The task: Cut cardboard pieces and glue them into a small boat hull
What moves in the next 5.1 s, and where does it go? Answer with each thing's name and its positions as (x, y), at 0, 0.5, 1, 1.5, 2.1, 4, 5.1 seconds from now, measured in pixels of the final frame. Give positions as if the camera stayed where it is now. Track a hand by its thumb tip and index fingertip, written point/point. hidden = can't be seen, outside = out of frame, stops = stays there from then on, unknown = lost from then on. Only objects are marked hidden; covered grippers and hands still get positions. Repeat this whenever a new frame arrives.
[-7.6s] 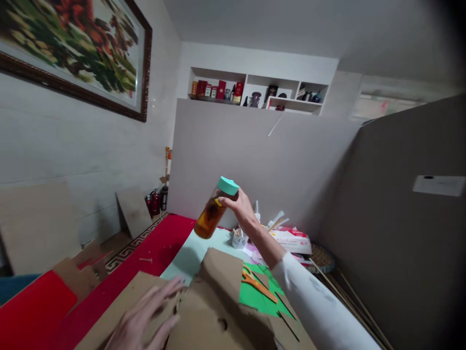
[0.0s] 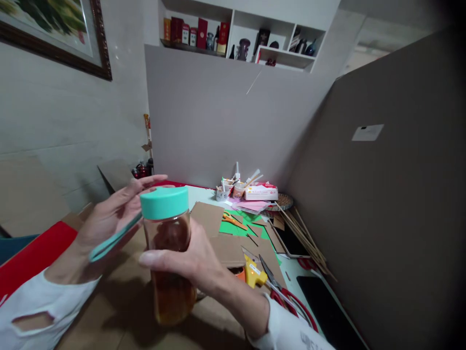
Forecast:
clear bottle of tea: (171, 264) (172, 247) (165, 234) (208, 175) (212, 184) (216, 187) (216, 187)
turquoise bottle lid: (165, 202) (162, 200) (153, 196) (210, 156) (214, 168) stops
cardboard piece with a round hole: (215, 253) (215, 253) (215, 253) (215, 253) (215, 253) (215, 253) (197, 267)
left hand: (144, 176)/(166, 179) (153, 199)/(163, 187) (144, 193)/(160, 183) (171, 217)/(175, 213) (172, 222)/(180, 221) (191, 231)/(194, 231) (200, 239)/(193, 242)
right hand: (129, 263)/(155, 235) (138, 248)/(160, 227) (139, 240)/(148, 213) (204, 164)/(206, 163) (208, 175)/(212, 173) unknown

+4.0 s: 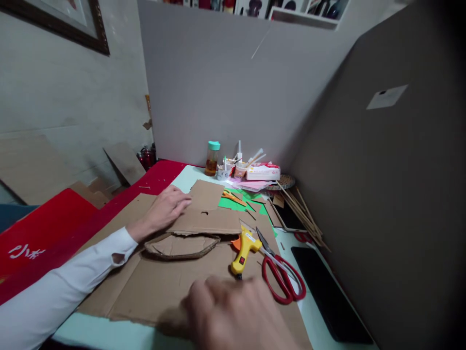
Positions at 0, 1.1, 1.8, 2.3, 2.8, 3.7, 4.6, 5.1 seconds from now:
cardboard piece with a round hole: (204, 220) (191, 230) (198, 184) (209, 202) (197, 195) (193, 191) (197, 197) (195, 255)
red-handled scissors: (277, 265) (277, 265) (277, 265) (277, 265) (277, 265) (268, 256) (296, 252) (286, 218)
left hand: (190, 201)/(194, 202) (199, 209)/(193, 211) (185, 178)/(184, 175) (205, 201)/(200, 195) (207, 201)/(202, 198) (197, 196)/(195, 195) (200, 201)/(200, 196) (184, 251)/(194, 239)

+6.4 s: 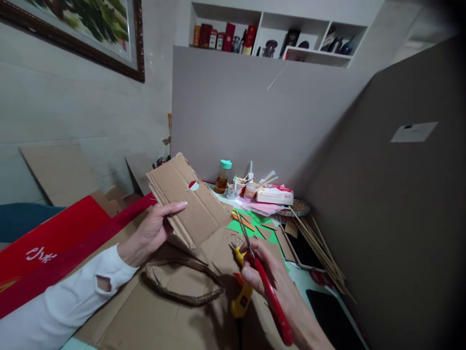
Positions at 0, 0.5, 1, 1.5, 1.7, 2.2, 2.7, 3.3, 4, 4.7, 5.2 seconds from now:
cardboard piece with a round hole: (187, 201) (197, 212) (188, 231) (193, 240) (193, 242) (198, 246) (192, 201) (183, 197) (197, 210) stops
red-handled scissors: (261, 272) (247, 293) (256, 287) (247, 295) (247, 295) (245, 297) (251, 281) (240, 293) (244, 297) stops
left hand: (188, 205)/(187, 196) (196, 214)/(196, 199) (184, 217)/(196, 200) (188, 232)/(203, 211) (188, 232)/(204, 211) (190, 237)/(207, 215) (187, 199)/(189, 189) (188, 205)/(186, 192) (204, 225)/(202, 206) stops
right hand: (238, 265)/(240, 259) (218, 283)/(226, 280) (230, 285)/(238, 282) (220, 298)/(231, 296) (221, 292)/(238, 305) (219, 292)/(240, 309) (221, 288)/(228, 268) (215, 289)/(223, 282) (215, 288)/(227, 294) (213, 287)/(219, 278) (217, 278)/(240, 306)

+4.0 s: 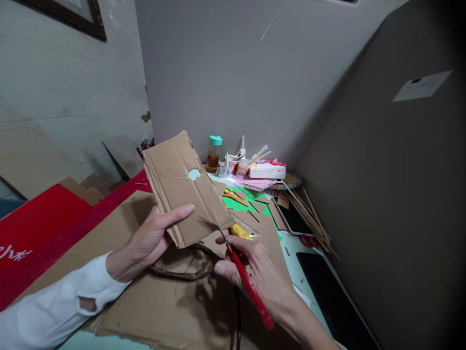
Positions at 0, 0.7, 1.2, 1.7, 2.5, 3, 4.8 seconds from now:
cardboard piece with a round hole: (186, 190) (186, 188) (185, 189) (189, 196) (193, 205) (191, 205) (188, 211)
red-handled scissors: (240, 270) (239, 271) (243, 269) (241, 274) (246, 274) (237, 261) hidden
left hand: (195, 204)/(192, 185) (197, 205)/(192, 184) (198, 207)/(192, 187) (203, 215)/(195, 188) (208, 226)/(206, 201) (195, 207)/(191, 190) (197, 215)/(197, 190)
right hand: (211, 265)/(224, 268) (209, 264)/(215, 254) (213, 256)/(237, 277) (209, 261)/(229, 273) (209, 261)/(219, 266) (208, 275)/(226, 268) unknown

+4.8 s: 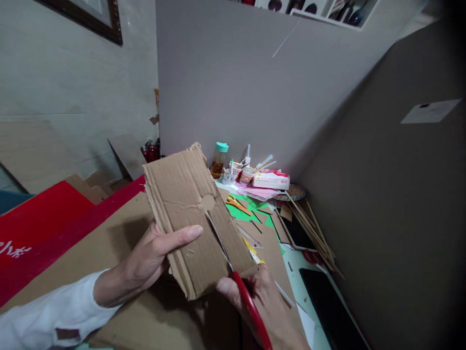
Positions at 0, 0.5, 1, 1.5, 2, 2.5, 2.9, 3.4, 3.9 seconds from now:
cardboard piece with a round hole: (195, 220) (198, 224) (198, 235) (186, 211) (188, 232) (199, 250) (206, 259) stops
red-handled scissors: hidden (241, 284) (240, 281) (249, 262) (246, 260) (227, 279) (233, 285) (232, 284) (231, 279)
left hand: (205, 225)/(204, 197) (208, 231)/(208, 202) (214, 239)/(215, 206) (198, 214)/(202, 201) (192, 210)/(199, 212) (204, 229)/(203, 214) (214, 247)/(216, 216) (213, 245)/(215, 213) (212, 241)/(212, 214)

